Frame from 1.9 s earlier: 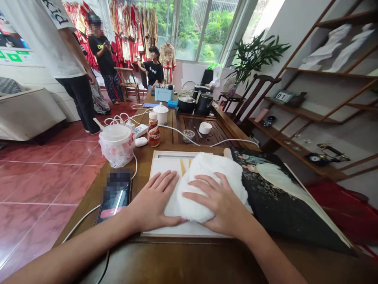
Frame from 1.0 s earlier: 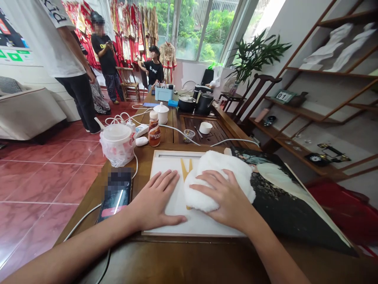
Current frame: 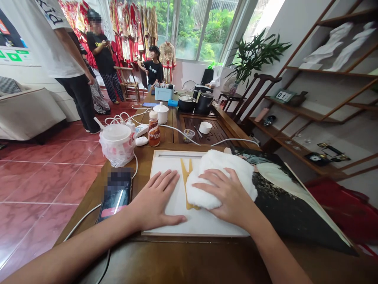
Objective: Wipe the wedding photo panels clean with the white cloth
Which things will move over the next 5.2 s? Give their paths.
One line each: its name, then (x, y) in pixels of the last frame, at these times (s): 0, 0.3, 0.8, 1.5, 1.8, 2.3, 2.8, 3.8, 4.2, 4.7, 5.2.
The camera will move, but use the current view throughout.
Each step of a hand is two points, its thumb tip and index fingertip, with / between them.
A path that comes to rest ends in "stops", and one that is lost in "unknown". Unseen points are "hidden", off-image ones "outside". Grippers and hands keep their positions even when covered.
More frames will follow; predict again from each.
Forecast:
white cloth: (221, 181) (218, 181) (218, 181) (224, 179) (219, 181) (219, 181) (219, 182) (222, 180) (211, 186) (213, 185) (214, 184)
right hand: (204, 201)/(192, 188) (202, 204)/(192, 191) (204, 202)/(193, 191) (205, 199)/(195, 187) (204, 202)/(193, 190) (204, 202)/(193, 189) (204, 205)/(193, 190) (207, 200)/(195, 185) (201, 210)/(187, 194) (201, 209)/(188, 192) (200, 208)/(188, 191)

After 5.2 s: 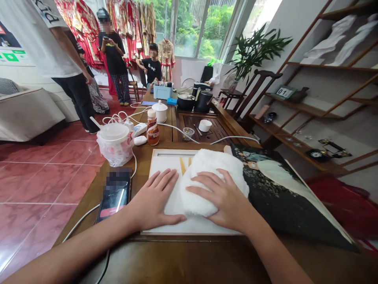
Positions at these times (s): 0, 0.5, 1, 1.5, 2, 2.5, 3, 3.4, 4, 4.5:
white cloth: (214, 183) (218, 179) (217, 178) (223, 176) (226, 175) (226, 175) (222, 177) (221, 178) (220, 180) (216, 183)
right hand: (200, 207)/(188, 190) (199, 202)/(189, 185) (198, 203)/(187, 186) (203, 198)/(192, 184) (205, 196)/(195, 183) (206, 195)/(195, 183) (203, 199)/(192, 184) (203, 200)/(192, 185) (202, 204)/(190, 187) (199, 208)/(187, 190)

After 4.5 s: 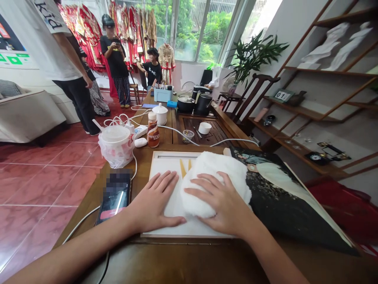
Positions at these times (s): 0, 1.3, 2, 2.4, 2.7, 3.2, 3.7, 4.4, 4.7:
white cloth: (215, 185) (223, 178) (209, 191) (214, 185) (221, 178) (222, 179) (222, 177) (215, 186) (225, 175)
right hand: (198, 210)/(186, 192) (201, 200)/(193, 184) (196, 217)/(184, 198) (196, 211)/(187, 192) (201, 202)/(192, 186) (202, 202)/(192, 187) (203, 200)/(193, 186) (201, 210)/(191, 197) (205, 193)/(199, 180)

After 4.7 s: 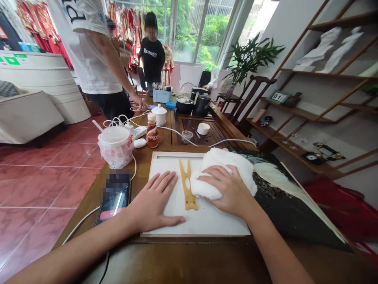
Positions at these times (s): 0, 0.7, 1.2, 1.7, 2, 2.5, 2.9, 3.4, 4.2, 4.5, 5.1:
white cloth: (224, 175) (237, 202) (225, 169) (243, 205) (232, 184) (229, 178) (244, 205) (229, 174) (233, 188) (225, 169) (236, 202)
right hand: (204, 193)/(198, 180) (218, 228)/(205, 206) (204, 182)/(199, 168) (222, 231)/(208, 206) (209, 202)/(202, 183) (207, 196)/(201, 179) (219, 231)/(206, 206) (205, 188)/(200, 172) (210, 208)/(202, 188) (202, 182)/(196, 168) (218, 230)/(201, 207)

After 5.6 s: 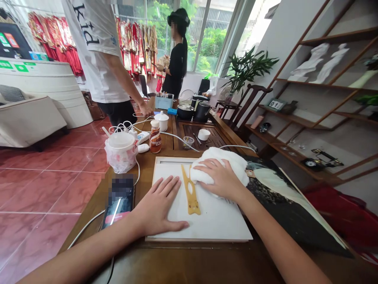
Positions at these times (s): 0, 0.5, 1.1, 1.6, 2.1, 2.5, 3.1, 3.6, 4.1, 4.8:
white cloth: (220, 168) (226, 182) (236, 202) (216, 187) (213, 172) (229, 213) (213, 169) (228, 207) (214, 172) (223, 189)
right hand: (201, 181)/(194, 170) (205, 201)/(197, 184) (226, 221)/(207, 200) (200, 209)/(186, 192) (195, 189)/(184, 174) (221, 245)/(190, 216) (191, 181)/(184, 168) (216, 240)/(193, 214) (194, 190)/(185, 176) (198, 209)/(189, 191)

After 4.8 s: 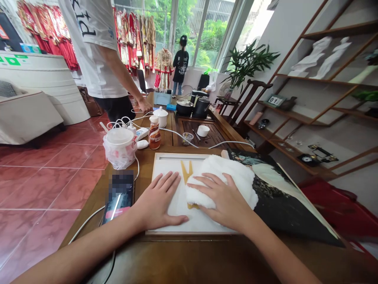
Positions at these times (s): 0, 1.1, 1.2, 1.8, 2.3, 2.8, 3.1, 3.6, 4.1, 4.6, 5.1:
white cloth: (222, 184) (232, 207) (230, 205) (223, 187) (223, 187) (224, 190) (227, 202) (216, 171) (216, 181) (221, 184) (217, 174)
right hand: (197, 203)/(189, 186) (212, 240)/(193, 212) (213, 237)/(193, 211) (198, 207)/(190, 189) (197, 208)/(189, 189) (200, 212)/(190, 193) (208, 231)/(191, 207) (191, 187)/(186, 172) (195, 204)/(187, 183) (194, 203)/(188, 183) (190, 190)/(185, 173)

